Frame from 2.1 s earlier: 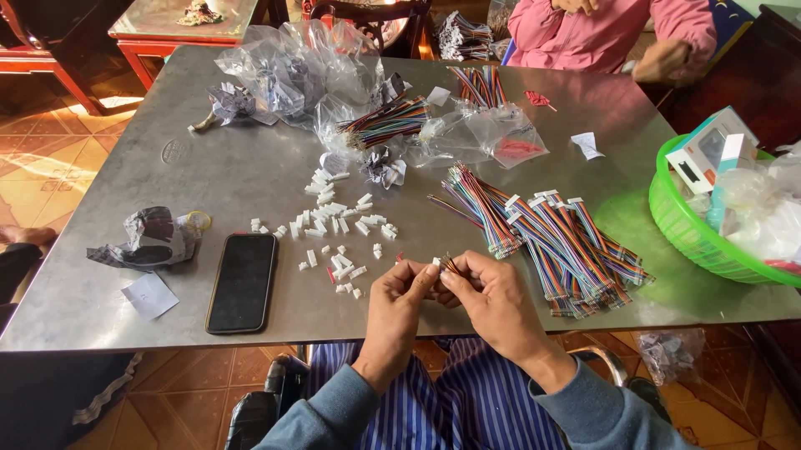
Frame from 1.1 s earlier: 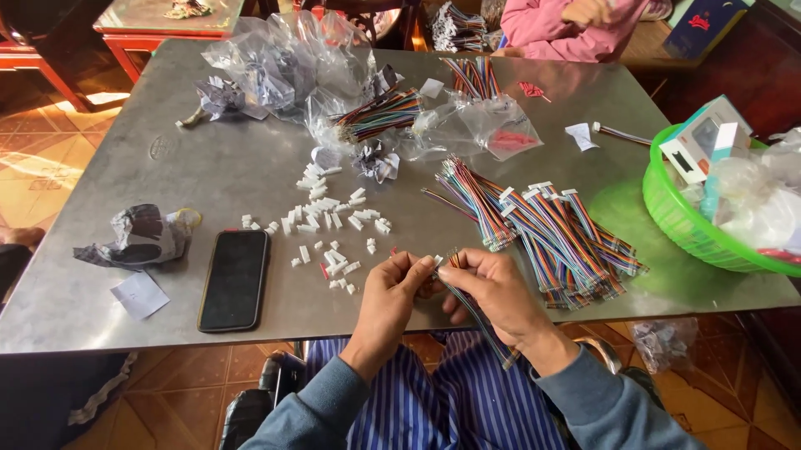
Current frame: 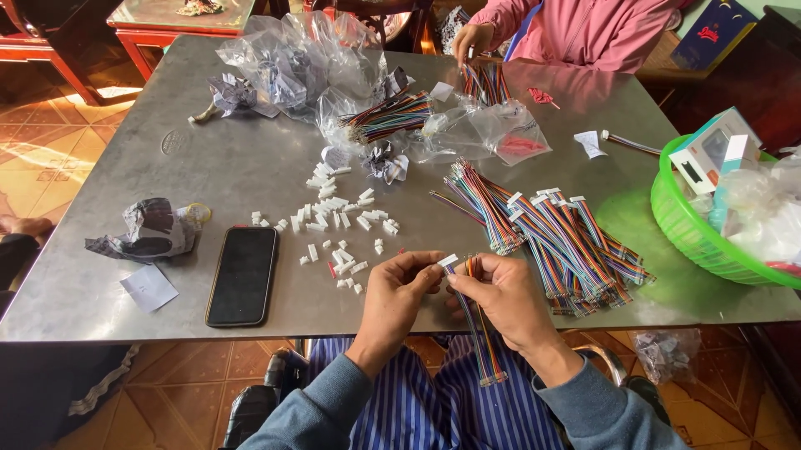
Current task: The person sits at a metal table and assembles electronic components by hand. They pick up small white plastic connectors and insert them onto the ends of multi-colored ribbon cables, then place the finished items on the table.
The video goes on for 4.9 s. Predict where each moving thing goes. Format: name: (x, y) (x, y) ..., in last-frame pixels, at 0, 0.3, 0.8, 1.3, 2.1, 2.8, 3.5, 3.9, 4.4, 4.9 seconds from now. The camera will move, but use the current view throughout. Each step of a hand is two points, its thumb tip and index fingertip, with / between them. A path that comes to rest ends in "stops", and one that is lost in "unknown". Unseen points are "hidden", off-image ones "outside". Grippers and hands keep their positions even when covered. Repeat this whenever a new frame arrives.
multi-colored ribbon cable with white connectors on both ends: (478, 321) (464, 293) (464, 251) (473, 259) (469, 251) (466, 243) (471, 261) (469, 325) (486, 324) (480, 314)
left hand: (438, 270)/(442, 258) (455, 274)/(454, 262) (462, 294)/(456, 305) (468, 300)/(460, 311) (463, 301)/(463, 304) (459, 299)/(456, 300) (474, 320)/(459, 327) (458, 276)/(448, 254) (447, 266)/(442, 282) (449, 263)/(448, 275)
right hand: (443, 280)/(445, 281) (456, 249)/(458, 257) (447, 269)/(458, 279) (464, 241)/(464, 237) (497, 205)/(475, 225) (458, 277)/(462, 281) (481, 230)/(483, 232) (445, 283)/(454, 289) (450, 292)/(456, 296) (446, 280)/(448, 283)

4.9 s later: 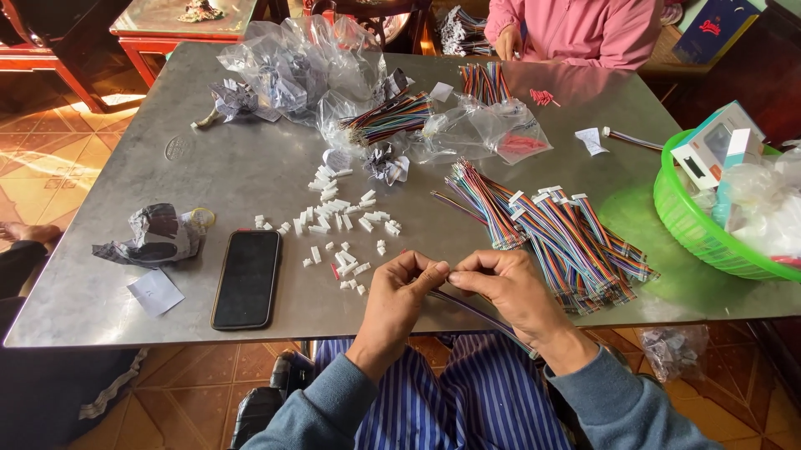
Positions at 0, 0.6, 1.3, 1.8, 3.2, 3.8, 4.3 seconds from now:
multi-colored ribbon cable with white connectors on both ends: (483, 314) (489, 306) (496, 326) (500, 327) (502, 321) (473, 288) (479, 297)
left hand: (451, 264)/(450, 275) (449, 274)/(449, 272) (439, 264)/(445, 258) stops
right hand: (449, 280)/(451, 284) (467, 269)/(466, 271) (455, 271)/(453, 275) (462, 269)/(458, 276) (462, 271)/(457, 275) (464, 270)/(459, 281) (460, 271)/(454, 275)

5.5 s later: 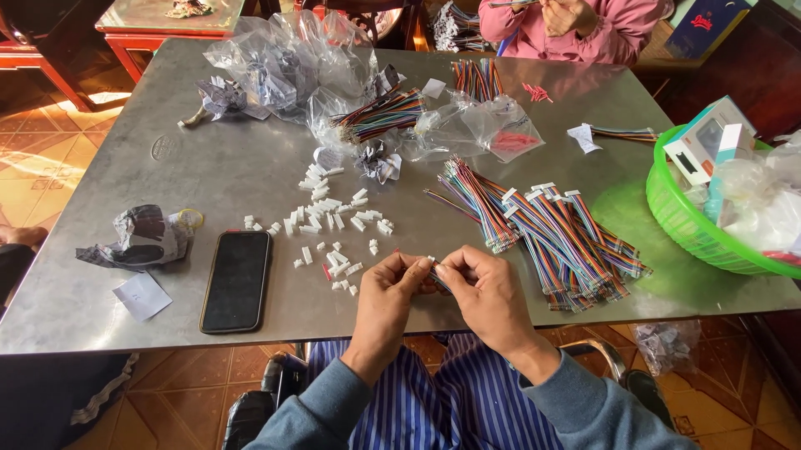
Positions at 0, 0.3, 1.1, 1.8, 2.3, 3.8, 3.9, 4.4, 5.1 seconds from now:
multi-colored ribbon cable with white connectors on both ends: (442, 280) (451, 283) (478, 322) (534, 260) (556, 258) (556, 258) (556, 258) (556, 258) hidden
multi-colored ribbon cable with loose wire ends: hidden hidden hidden hidden hidden (432, 222) (433, 222) (447, 231) (435, 238)
left hand: (427, 259)/(434, 265) (436, 261)/(443, 267) (428, 256)/(434, 273) (429, 254)/(435, 255) (441, 270)/(442, 268) (437, 280)/(424, 249) (437, 281)/(420, 244) (440, 283)/(424, 248) (430, 281)/(413, 252)
right hand: (439, 266)/(436, 277) (444, 266)/(441, 277) (431, 282)/(438, 285) (508, 233)/(514, 243) (504, 226)/(519, 224) (432, 271)/(437, 275) (434, 272)/(437, 277) (442, 278)/(438, 280) (544, 227)/(548, 233)

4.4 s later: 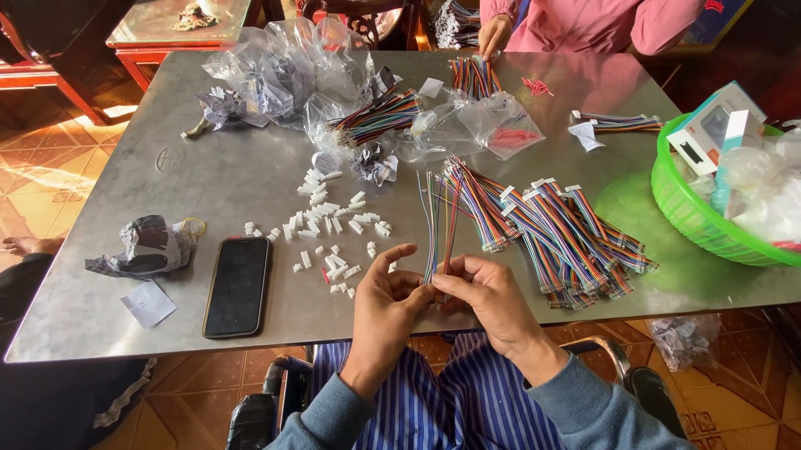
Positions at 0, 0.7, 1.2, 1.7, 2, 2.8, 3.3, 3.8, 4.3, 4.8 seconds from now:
multi-colored ribbon cable with loose wire ends: (439, 231) (428, 239) (434, 238) (441, 238) (444, 237) (438, 239) (451, 254) (460, 284) (456, 327) (462, 347)
left hand: (433, 284)/(418, 249) (423, 282)/(407, 254) (424, 282)/(416, 257) (429, 281)/(422, 256) (429, 279)/(422, 255) (432, 283)/(414, 251) (438, 301)/(421, 259) (438, 338)/(424, 290) (437, 315)/(431, 301) (437, 289)/(435, 298)
right hand: (435, 278)/(432, 280) (538, 224)/(543, 230) (565, 227)/(583, 235) (567, 226)/(584, 235) (567, 225)/(586, 234) (446, 289)/(443, 282) (430, 297)/(429, 293) (443, 284)/(446, 282) (440, 290)/(446, 294) (429, 312)/(436, 325)

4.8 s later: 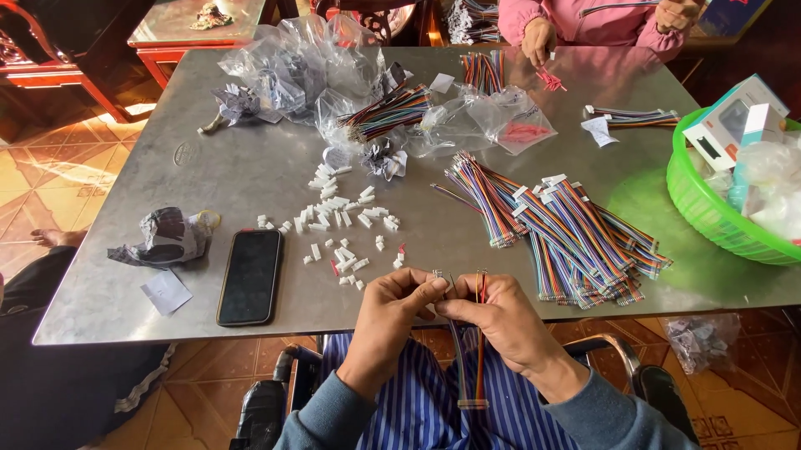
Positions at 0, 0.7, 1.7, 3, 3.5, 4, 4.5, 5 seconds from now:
multi-colored ribbon cable with loose wire ends: (468, 340) (497, 337) (493, 321) (463, 264) (466, 266) (461, 270) (493, 301) (505, 308)
left hand: (444, 282)/(441, 291) (449, 285)/(442, 290) (449, 275)/(449, 286) (426, 257)/(430, 244) (430, 259)/(436, 249) (433, 260)/(438, 251) (434, 276)/(438, 253) (434, 272)/(438, 253)
right hand: (436, 305)/(442, 317) (454, 307)/(478, 317) (446, 281)/(450, 288) (442, 266)/(443, 275) (447, 268)/(450, 278) (448, 269)/(457, 286) (453, 280)/(457, 286) (454, 279)/(453, 289)

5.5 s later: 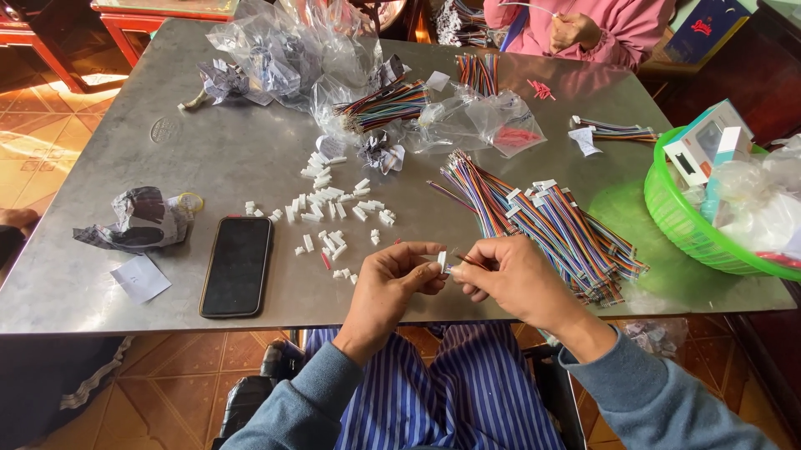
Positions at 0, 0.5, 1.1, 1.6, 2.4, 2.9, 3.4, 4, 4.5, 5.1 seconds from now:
multi-colored ribbon cable with loose wire ends: (491, 285) (491, 286) (478, 293) (460, 267) (466, 267) (472, 293) (458, 319) (466, 333) (477, 336) (459, 273)
small white plastic connector: (442, 260) (437, 256) (429, 276) (432, 275) (435, 273) (432, 276) hidden hidden hidden hidden
left hand: (437, 265)/(441, 247) (433, 262)/(435, 244) (450, 274)/(442, 273) (460, 287)/(459, 300) (457, 297)/(452, 307) (463, 320)/(448, 333) (445, 267)/(443, 273) (450, 274)/(446, 279) (449, 278)/(444, 281) (445, 261)/(439, 270)
right hand: (456, 271)/(461, 283) (453, 269)/(456, 280) (460, 238)/(457, 247) (477, 228)/(454, 233) (453, 273)/(450, 267) (469, 254)/(475, 254) (439, 285)/(439, 296) (441, 290)/(450, 302) (441, 297)/(459, 308) (447, 279)/(463, 292)

